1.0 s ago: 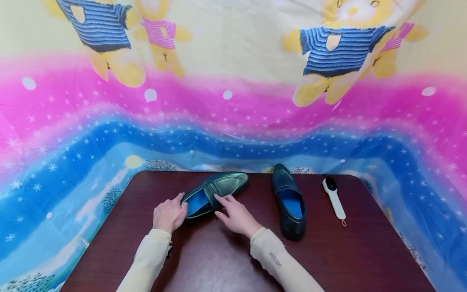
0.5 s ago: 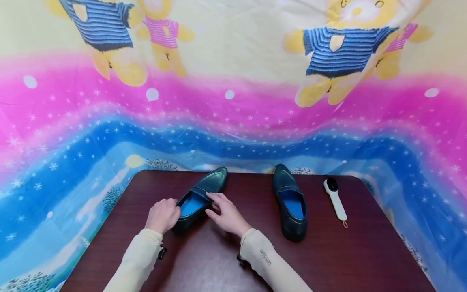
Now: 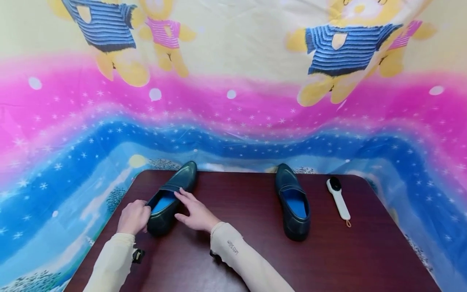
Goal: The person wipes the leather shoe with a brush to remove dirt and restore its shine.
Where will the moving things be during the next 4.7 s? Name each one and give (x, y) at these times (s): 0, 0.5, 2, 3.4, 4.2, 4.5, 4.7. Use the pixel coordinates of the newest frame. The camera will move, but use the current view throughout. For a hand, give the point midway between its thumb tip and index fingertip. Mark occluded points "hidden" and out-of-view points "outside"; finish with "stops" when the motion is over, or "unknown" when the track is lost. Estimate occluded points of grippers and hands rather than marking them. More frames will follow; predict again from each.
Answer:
dark green leather loafer: (171, 198) (154, 200) (149, 201) stops
dark green leather loafer: (293, 201) (293, 201) (293, 201) (293, 201) (281, 198) (279, 199) (273, 199)
left hand: (151, 209) (131, 209) (192, 192) (298, 231) (271, 215) (266, 213) (255, 210)
right hand: (176, 203) (155, 217) (245, 184) (307, 196) unknown

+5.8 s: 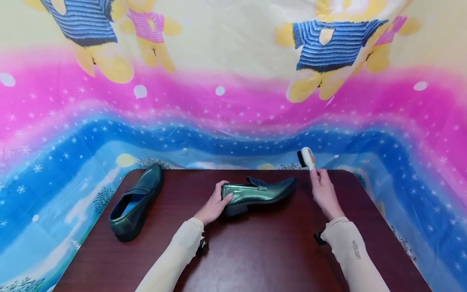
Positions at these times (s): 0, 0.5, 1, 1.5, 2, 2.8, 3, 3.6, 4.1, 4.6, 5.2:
white shoe brush: (310, 164) (255, 185) (228, 196) (260, 191) (235, 195) (259, 188) (247, 190) (237, 195) (245, 195) (239, 197) (264, 191)
right hand: (315, 171) (260, 190) (234, 204) (263, 200) (242, 203) (264, 198) (252, 199) (247, 203) (253, 204) (246, 208) (269, 201)

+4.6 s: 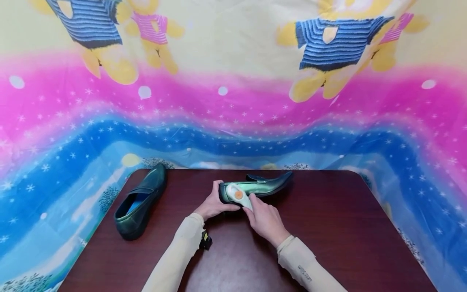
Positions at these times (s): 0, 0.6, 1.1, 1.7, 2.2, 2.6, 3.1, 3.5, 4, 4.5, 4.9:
white shoe brush: (241, 197) (267, 191) (232, 194) (261, 188) (248, 197) (262, 190) (291, 185) (259, 190) (264, 187) (282, 182) (267, 195)
right hand: (249, 208) (272, 202) (241, 204) (267, 197) (257, 205) (270, 201) (295, 193) (266, 200) (273, 197) (287, 193) (274, 205)

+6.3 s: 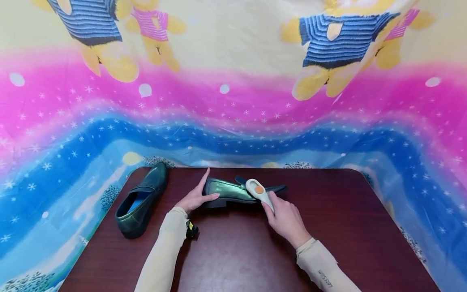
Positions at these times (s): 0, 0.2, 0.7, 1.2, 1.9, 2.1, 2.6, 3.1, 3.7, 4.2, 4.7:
white shoe brush: (260, 193) (272, 191) (286, 188) (261, 197) (279, 190) (263, 192) (283, 192) (270, 195) (292, 191) (286, 191) (265, 199)
left hand: (216, 182) (216, 182) (216, 182) (216, 182) (217, 183) (216, 183) (216, 183) (216, 183) (216, 183) (220, 192) (223, 199)
right hand: (270, 204) (281, 202) (290, 198) (270, 207) (284, 199) (270, 202) (287, 202) (276, 203) (296, 200) (291, 199) (271, 210)

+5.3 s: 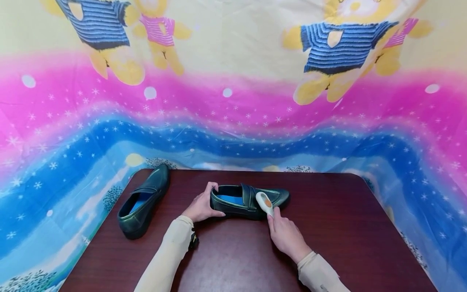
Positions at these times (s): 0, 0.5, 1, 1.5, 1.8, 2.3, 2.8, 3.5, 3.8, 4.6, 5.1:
white shoe brush: (266, 205) (272, 203) (282, 199) (297, 193) (269, 199) (281, 194) (291, 189) (281, 193) (291, 190) (267, 186) (289, 189)
right hand: (273, 219) (278, 216) (290, 211) (302, 204) (278, 208) (287, 205) (295, 199) (288, 199) (298, 196) (271, 189) (295, 192)

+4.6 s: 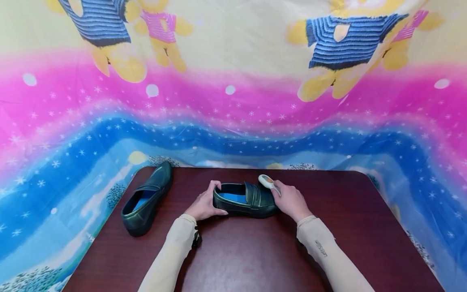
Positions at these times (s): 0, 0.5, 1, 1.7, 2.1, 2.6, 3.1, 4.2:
dark green leather loafer: (250, 200) (250, 200) (250, 200) (250, 200) (250, 200) (250, 200) (250, 201) (249, 185)
white shoe brush: (270, 184) (293, 187) (271, 193) (274, 203) (295, 196) (269, 184) (277, 185) (296, 179)
left hand: (226, 201) (226, 201) (226, 201) (226, 201) (226, 201) (226, 201) (226, 201) (229, 188)
right hand: (275, 187) (298, 190) (278, 197) (284, 204) (302, 200) (276, 185) (283, 185) (302, 183)

